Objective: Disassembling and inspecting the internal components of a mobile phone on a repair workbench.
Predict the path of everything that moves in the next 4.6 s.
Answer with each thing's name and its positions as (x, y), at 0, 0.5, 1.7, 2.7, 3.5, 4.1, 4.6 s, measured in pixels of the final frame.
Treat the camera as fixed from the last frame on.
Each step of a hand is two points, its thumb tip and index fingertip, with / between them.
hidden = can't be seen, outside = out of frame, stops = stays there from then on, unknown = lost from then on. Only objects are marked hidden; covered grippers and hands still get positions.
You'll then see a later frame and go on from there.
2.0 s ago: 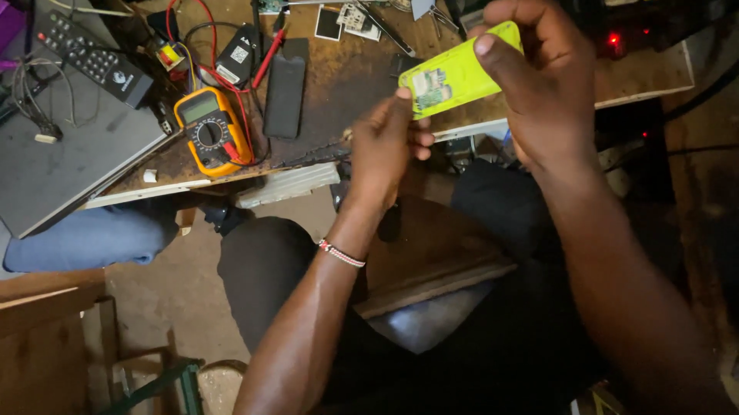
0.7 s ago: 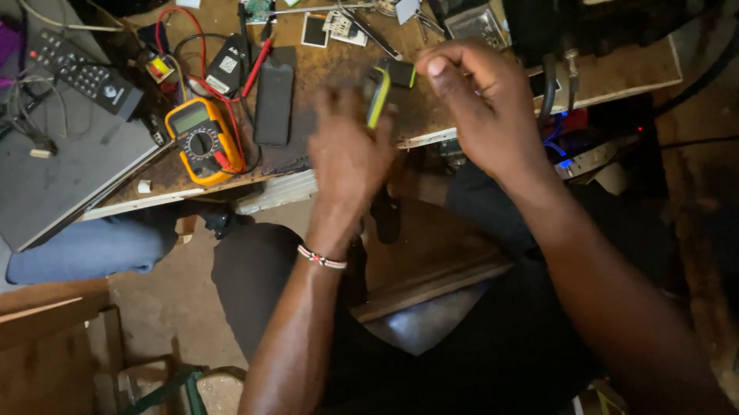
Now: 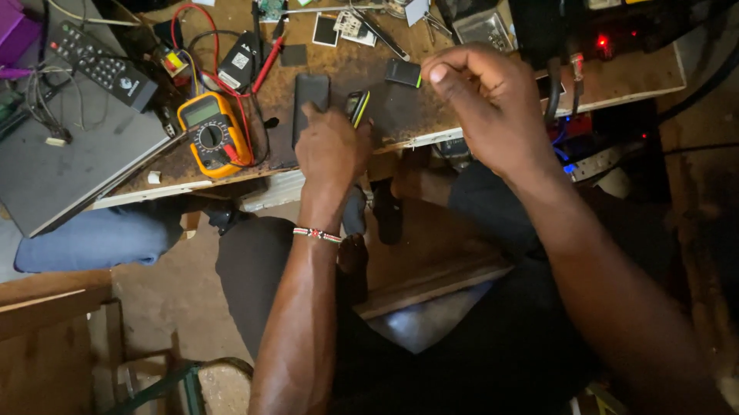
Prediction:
black phone back cover: (311, 104) (309, 103) (408, 46) (412, 47) (410, 52) (408, 53) (399, 61)
left hand: (371, 124)/(339, 128) (368, 120)/(339, 125) (350, 72)/(404, 63) (315, 72)/(410, 64) (316, 83)/(403, 70) (282, 88)/(401, 71) (282, 84)/(387, 78)
right hand: (434, 74)/(423, 69) (429, 80)/(419, 74) (405, 102)/(415, 51) (407, 103)/(414, 47) (403, 110)/(419, 45) (399, 113)/(418, 46) (388, 127)/(412, 48)

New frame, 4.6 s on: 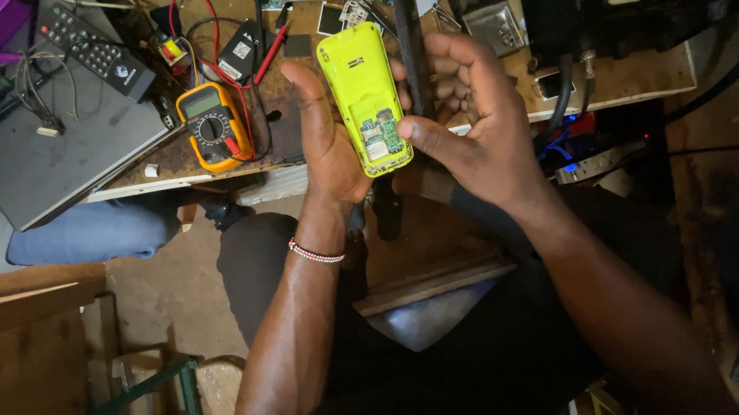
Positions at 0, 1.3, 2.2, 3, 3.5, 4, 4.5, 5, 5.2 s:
lime green mobile phone: (365, 99) (369, 104) (405, 121) (413, 130) (409, 133) (409, 132) (410, 132) (412, 137) (412, 138)
black phone back cover: (415, 58) (439, 50) (454, 123) hidden hidden hidden hidden hidden hidden
left hand: (286, 79)/(396, 74) (304, 78)/(412, 72) (356, 85)/(433, 101) (376, 93)/(441, 118) (381, 93)/(438, 123) (378, 90)/(440, 127) (368, 89)/(438, 111) (382, 94)/(447, 120) (379, 94)/(442, 126)
right hand: (398, 127)/(425, 44) (417, 95)/(457, 27) (431, 103)/(431, 99) (453, 75)/(444, 65) (433, 79)/(436, 82) (431, 82)/(436, 81) (449, 88)/(432, 78) (464, 107)/(444, 97) (461, 106)/(454, 95)

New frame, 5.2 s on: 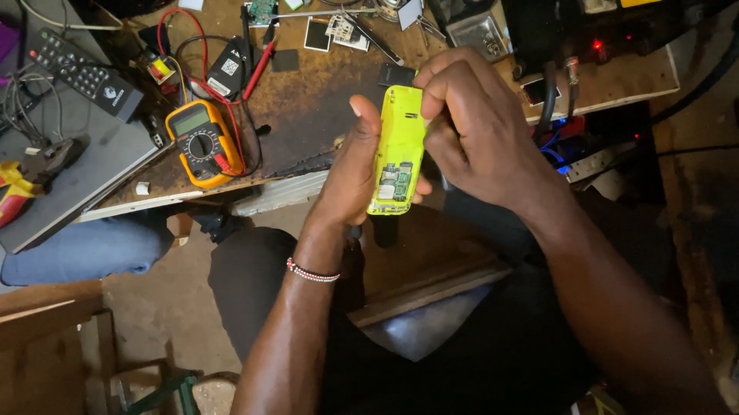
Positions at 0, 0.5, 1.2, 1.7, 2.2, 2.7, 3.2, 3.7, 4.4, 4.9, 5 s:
black phone back cover: hidden hidden (451, 147) (457, 133) stops
left hand: (361, 109)/(428, 136) (357, 109)/(429, 129) (355, 110)/(430, 127) (340, 107)/(434, 134) stops
right hand: (443, 117)/(435, 107) (444, 113)/(420, 108) (443, 119)/(426, 100) (428, 111)/(424, 98) (421, 118)/(416, 108) (435, 116)/(424, 108) (427, 114)/(422, 104) (426, 113)/(422, 101) (430, 119)/(423, 111) (430, 116)/(420, 102) (428, 116)/(419, 101)

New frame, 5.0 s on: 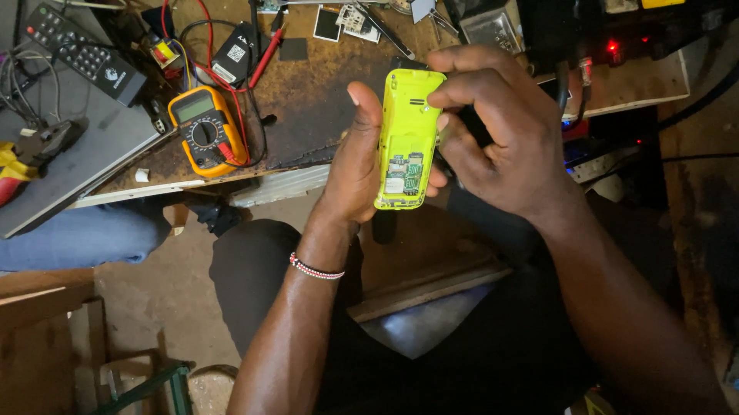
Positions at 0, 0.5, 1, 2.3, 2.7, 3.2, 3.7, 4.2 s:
black phone back cover: (473, 127) (474, 128) (475, 128) (465, 129) (460, 132) (464, 128) (454, 143) (450, 144)
left hand: (357, 98)/(447, 122) (356, 99)/(447, 125) (358, 100)/(450, 115) (366, 99)/(442, 113) (373, 100)/(439, 129) (367, 100)/(444, 119) (359, 97)/(443, 122) (358, 98)/(440, 118)
right hand: (447, 111)/(439, 95) (462, 116)/(439, 97) (459, 114)/(438, 89) (436, 113)/(436, 94) (437, 114)/(437, 109) (434, 116)/(441, 95) (449, 94)/(438, 79) (467, 108)/(445, 95)

